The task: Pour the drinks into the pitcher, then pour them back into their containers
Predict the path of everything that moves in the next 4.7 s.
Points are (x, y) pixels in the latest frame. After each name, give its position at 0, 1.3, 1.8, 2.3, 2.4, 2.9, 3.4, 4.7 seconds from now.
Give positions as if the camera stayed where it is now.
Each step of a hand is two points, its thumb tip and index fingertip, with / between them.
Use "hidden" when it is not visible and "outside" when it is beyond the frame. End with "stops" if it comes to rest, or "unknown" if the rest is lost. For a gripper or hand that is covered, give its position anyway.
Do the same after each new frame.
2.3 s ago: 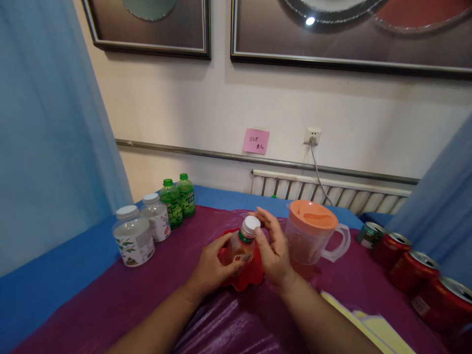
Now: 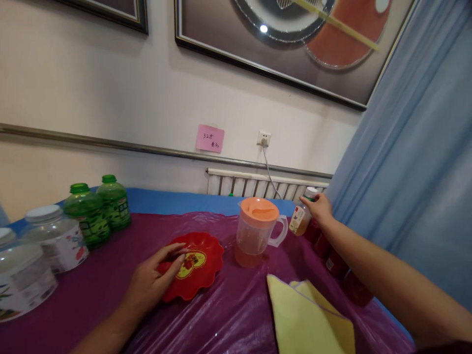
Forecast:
clear bottle with white leaf-print label: (16, 278) (16, 278) outside (95, 236) (149, 221) (200, 247) (191, 249) (189, 250)
white bottle cap: (4, 236) (4, 236) (77, 232) (139, 228) (189, 226) (226, 247) (218, 245) (217, 244)
left hand: (183, 258)/(184, 248) (184, 267)/(190, 257) unknown

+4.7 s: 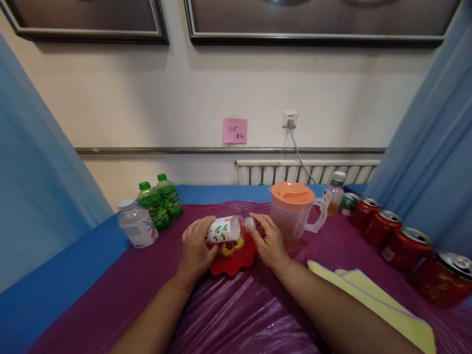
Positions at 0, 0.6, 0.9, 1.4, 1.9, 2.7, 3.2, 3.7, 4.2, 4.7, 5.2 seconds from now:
clear bottle with white leaf-print label: (227, 229) (227, 228) (226, 229) (227, 229) (225, 227) (220, 226) (226, 231) (224, 233) (223, 237) (222, 239) (222, 241)
white bottle cap: (250, 224) (250, 223) (250, 224) (251, 223) (256, 224) (261, 297) (262, 302) stops
clear pitcher with orange lid: (291, 212) (291, 212) (291, 212) (291, 212) (291, 212) (291, 212) (290, 220) (283, 208) (273, 192) (268, 193) (268, 193)
left hand: (217, 241)/(216, 219) (217, 240)/(216, 219) (217, 240)/(215, 219) (217, 240)/(216, 219) (220, 239)/(215, 219) (230, 241)/(220, 225) (232, 249)/(226, 228) (232, 252)/(225, 229) (232, 256)/(226, 232) (233, 257)/(228, 234) (234, 259)/(229, 236)
right hand: (251, 227)/(248, 215) (250, 227)/(248, 212) (252, 231)/(246, 215) (253, 227)/(250, 212) (255, 225)/(255, 216) (265, 305)/(265, 293) (318, 204)/(319, 213) unknown

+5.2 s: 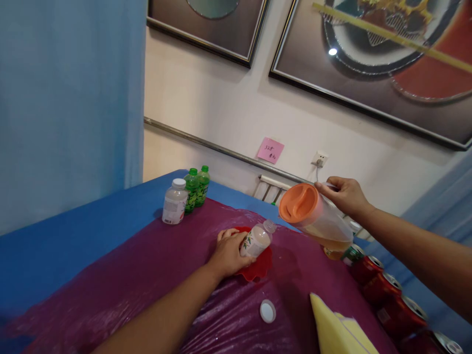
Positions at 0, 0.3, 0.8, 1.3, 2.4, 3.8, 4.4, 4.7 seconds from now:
right hand: (314, 184)/(336, 196) (313, 184)/(335, 195) (313, 183)/(334, 195) (316, 182)/(338, 193) (318, 180)/(345, 191) (314, 184)/(340, 194) stops

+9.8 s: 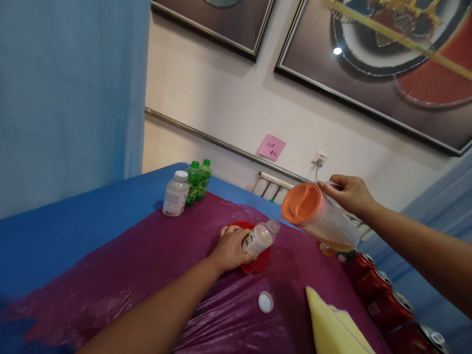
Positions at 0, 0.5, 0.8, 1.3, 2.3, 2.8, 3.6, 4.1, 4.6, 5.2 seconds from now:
clear bottle with white leaf-print label: (260, 239) (261, 239) (260, 238) (261, 238) (260, 238) (257, 233) (253, 226) (255, 228) (256, 231) (259, 237)
white bottle cap: (265, 302) (265, 302) (265, 302) (265, 302) (265, 302) (265, 302) (265, 302) (263, 296) (290, 217) (283, 224)
clear pitcher with orange lid: (320, 215) (320, 215) (320, 215) (320, 216) (316, 222) (307, 230) (329, 234) stops
left hand: (256, 260)/(254, 240) (256, 260)/(254, 240) (255, 260)/(254, 240) (255, 260)/(254, 240) (254, 260)/(254, 240) (252, 253)/(250, 229) (257, 241)/(249, 223) (257, 243)/(252, 223) (255, 247)/(252, 226) (258, 255)/(258, 231)
right hand: (316, 183)/(339, 194) (316, 184)/(340, 195) (317, 183)/(340, 195) (316, 184)/(340, 195) (316, 190)/(336, 203) (330, 203)/(333, 220) (351, 235)/(350, 236) (265, 310)/(263, 296) (298, 217)/(298, 216) (284, 228)/(287, 223)

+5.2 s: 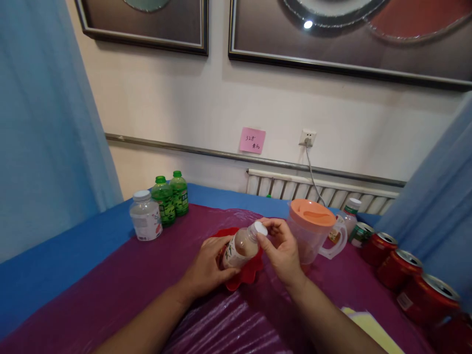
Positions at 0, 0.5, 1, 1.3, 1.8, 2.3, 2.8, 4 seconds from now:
clear bottle with white leaf-print label: (240, 248) (240, 248) (242, 250) (240, 249) (241, 248) (241, 248) (242, 249) (295, 246)
white bottle cap: (260, 229) (258, 231) (259, 236) (257, 233) (257, 233) (256, 232) (254, 228) (317, 209)
left hand: (240, 271)/(239, 240) (239, 271)/(241, 241) (239, 272)/(242, 242) (241, 272)/(241, 241) (242, 273)/(241, 241) (240, 271)/(240, 241) (241, 274)/(241, 243) (236, 259)/(232, 227)
right hand: (257, 235)/(263, 227) (254, 239)/(258, 225) (251, 246)/(261, 218) (255, 240)/(261, 219) (254, 244)/(267, 217) (258, 242)/(265, 218) (257, 239)/(264, 219) (295, 253)/(301, 222)

